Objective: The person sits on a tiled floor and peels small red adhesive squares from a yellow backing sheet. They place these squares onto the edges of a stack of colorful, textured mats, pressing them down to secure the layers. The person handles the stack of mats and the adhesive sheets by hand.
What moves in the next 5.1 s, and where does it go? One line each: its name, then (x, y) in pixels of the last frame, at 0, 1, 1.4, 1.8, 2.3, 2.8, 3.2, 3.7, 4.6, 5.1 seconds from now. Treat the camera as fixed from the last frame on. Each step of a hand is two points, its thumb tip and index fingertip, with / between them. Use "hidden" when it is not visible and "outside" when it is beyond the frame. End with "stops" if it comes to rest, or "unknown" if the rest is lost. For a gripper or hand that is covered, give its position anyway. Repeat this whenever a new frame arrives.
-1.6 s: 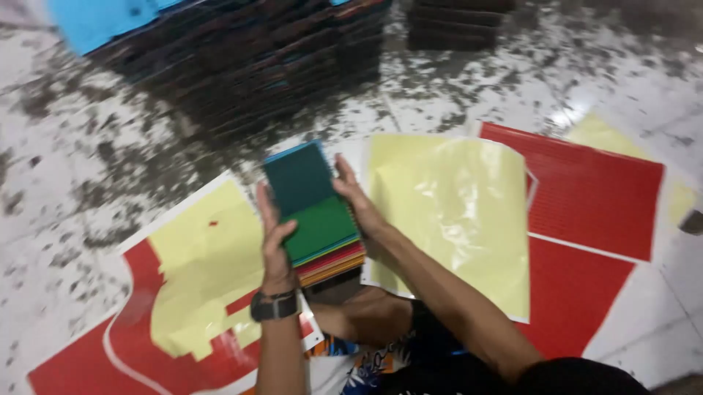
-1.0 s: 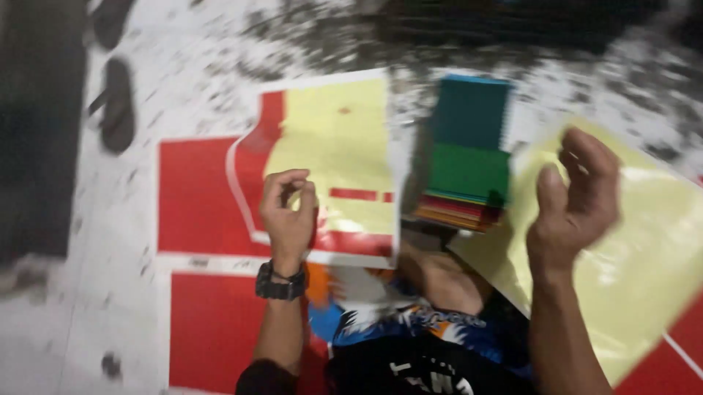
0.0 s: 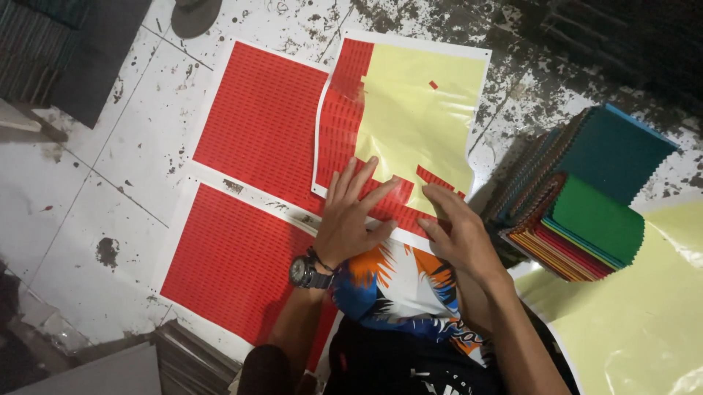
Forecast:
left hand: (395, 224)/(400, 179) (410, 215)/(413, 187) (422, 217)/(413, 193) (403, 204)/(401, 188) (406, 208)/(416, 187) (406, 202)/(386, 171) (405, 204)/(392, 165) (403, 205)/(398, 170) (394, 196)/(354, 158) (398, 203)/(378, 148)
right hand: (419, 224)/(424, 190) (416, 208)/(418, 196) (421, 210)/(425, 196) (414, 204)/(422, 186) (415, 204)/(419, 197) (409, 208)/(417, 182) (404, 205)/(414, 183) (405, 203)/(414, 190) (399, 206)/(411, 183) (405, 199)/(409, 183)

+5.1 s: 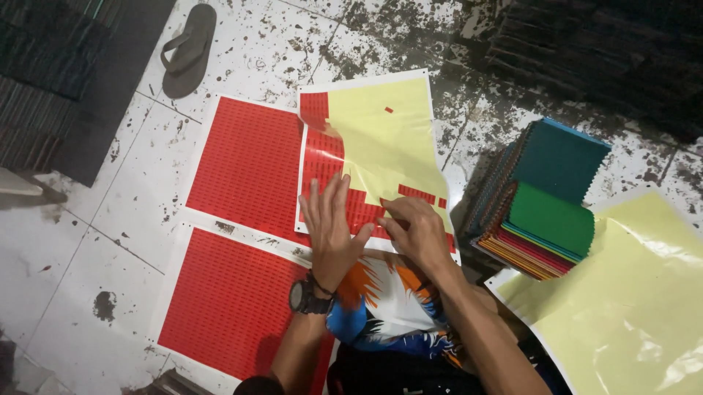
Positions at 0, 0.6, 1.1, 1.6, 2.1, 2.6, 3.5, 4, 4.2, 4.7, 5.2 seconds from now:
left hand: (373, 224)/(348, 176) (372, 218)/(331, 185) (361, 221)/(335, 174) (359, 223)/(334, 174) (357, 222)/(329, 175) (352, 211)/(323, 177) (313, 194)/(338, 168) (355, 226)/(323, 176) (357, 223)/(323, 179) (350, 223)/(320, 183) (339, 179)/(366, 157)
right hand: (380, 220)/(383, 205) (382, 228)/(374, 208) (369, 215)/(374, 202) (369, 217)/(370, 214) (377, 216)/(382, 213) (397, 205)/(383, 210) (384, 228)/(389, 210) (362, 223)/(370, 201) (360, 225)/(370, 206) (370, 219)/(373, 214) (386, 228)/(412, 196)

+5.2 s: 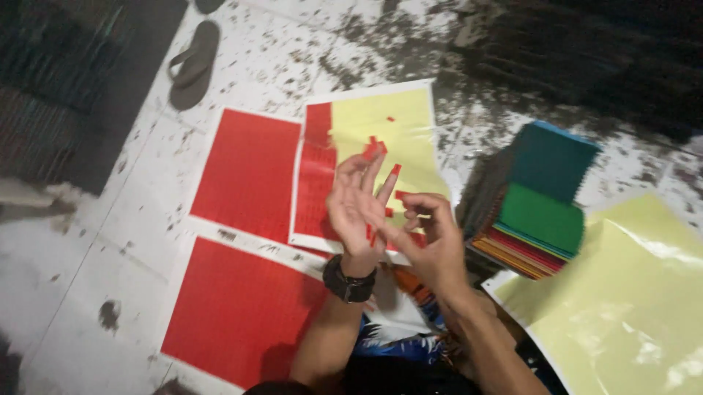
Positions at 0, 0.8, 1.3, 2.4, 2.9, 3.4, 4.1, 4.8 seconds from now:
small red sticker: hidden (575, 191) (559, 189) (529, 135) (534, 136) hidden hidden hidden
small red sticker: hidden (591, 142) (575, 141) hidden hidden hidden (521, 119) (534, 137)
left hand: (335, 182)/(361, 161) (571, 154)/(570, 192) (557, 152)/(556, 189) (514, 155)/(515, 143) (513, 157)/(527, 139) (510, 159)/(528, 135) (503, 154)/(521, 105) (516, 146)/(520, 138)
right hand: (382, 229)/(407, 198) (590, 196)/(584, 193) (573, 196)/(567, 194) (539, 143)/(535, 146) (548, 142)/(552, 127) (544, 134)/(547, 139) (536, 164)/(536, 155) (541, 143)/(537, 142)

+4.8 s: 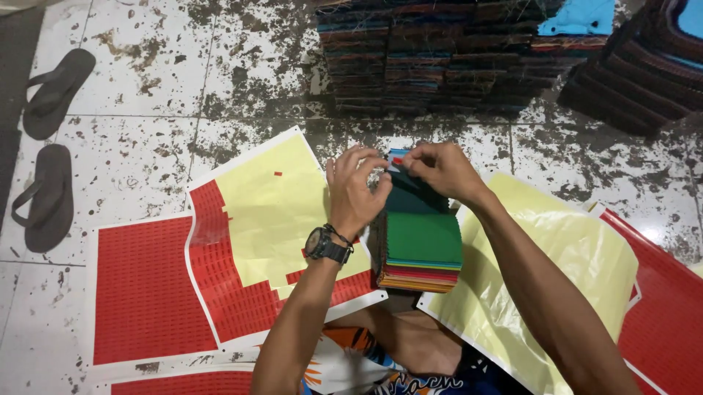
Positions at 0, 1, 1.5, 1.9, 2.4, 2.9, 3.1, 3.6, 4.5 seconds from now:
small red sticker: hidden hidden hidden (379, 154) (395, 167) (396, 162) (398, 163) (397, 162) hidden
left hand: (384, 176)/(386, 167) (376, 179)/(390, 166) (381, 183)/(381, 160) (368, 183)/(363, 134) (376, 186)/(385, 139) (390, 180)/(384, 175) (387, 180)/(388, 169) (386, 179)/(389, 160) (376, 168)/(374, 132)
right hand: (404, 165)/(402, 164) (407, 158)/(412, 162) (406, 160)/(414, 164) (406, 191)/(406, 185) (403, 177)/(402, 175) (405, 168)/(401, 168) (401, 169)/(399, 168) (408, 162)/(416, 166) (400, 180)/(398, 176)

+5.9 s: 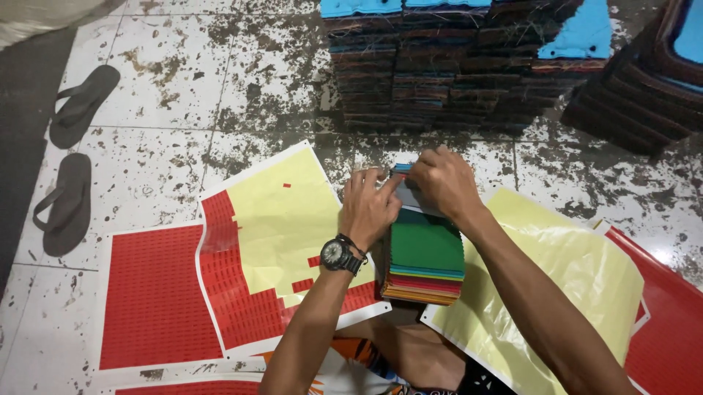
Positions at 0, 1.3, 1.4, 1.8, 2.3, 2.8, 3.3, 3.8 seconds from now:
left hand: (389, 194)/(397, 180) (393, 169)/(396, 165) (396, 187)/(393, 183) (392, 191)/(392, 186) (392, 192)/(398, 178) (394, 193)/(389, 175) (368, 162)/(369, 146) (398, 143)/(407, 133)
right hand: (410, 178)/(417, 177) (416, 180)/(414, 180) (414, 177)/(412, 179) (409, 177)/(410, 178) (414, 179)/(413, 172) (409, 176)/(420, 177) (410, 211)/(407, 203) (412, 199)/(408, 195)

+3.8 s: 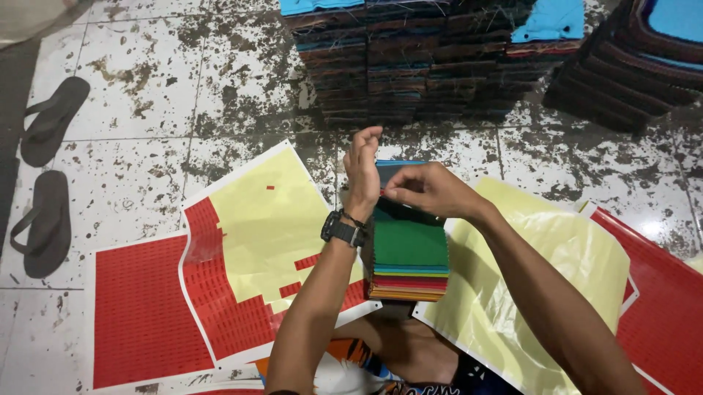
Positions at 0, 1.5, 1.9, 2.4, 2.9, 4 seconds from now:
stack of colorful fabric swatches: (409, 228) (407, 229) (408, 227) (407, 229) (407, 230) (396, 236)
small red sticker: (383, 191) hidden (379, 172) (379, 172) hidden hidden
left hand: (373, 140)/(382, 129) (369, 192)/(375, 179) (367, 189)/(370, 168) (374, 212)/(367, 172) (373, 207)/(377, 189) (236, 321)/(236, 302)
right hand: (390, 196)/(386, 193) (396, 178)/(395, 169) (397, 171)/(400, 168) (394, 199)/(392, 170) (403, 219)/(403, 218) (285, 297)/(268, 286)

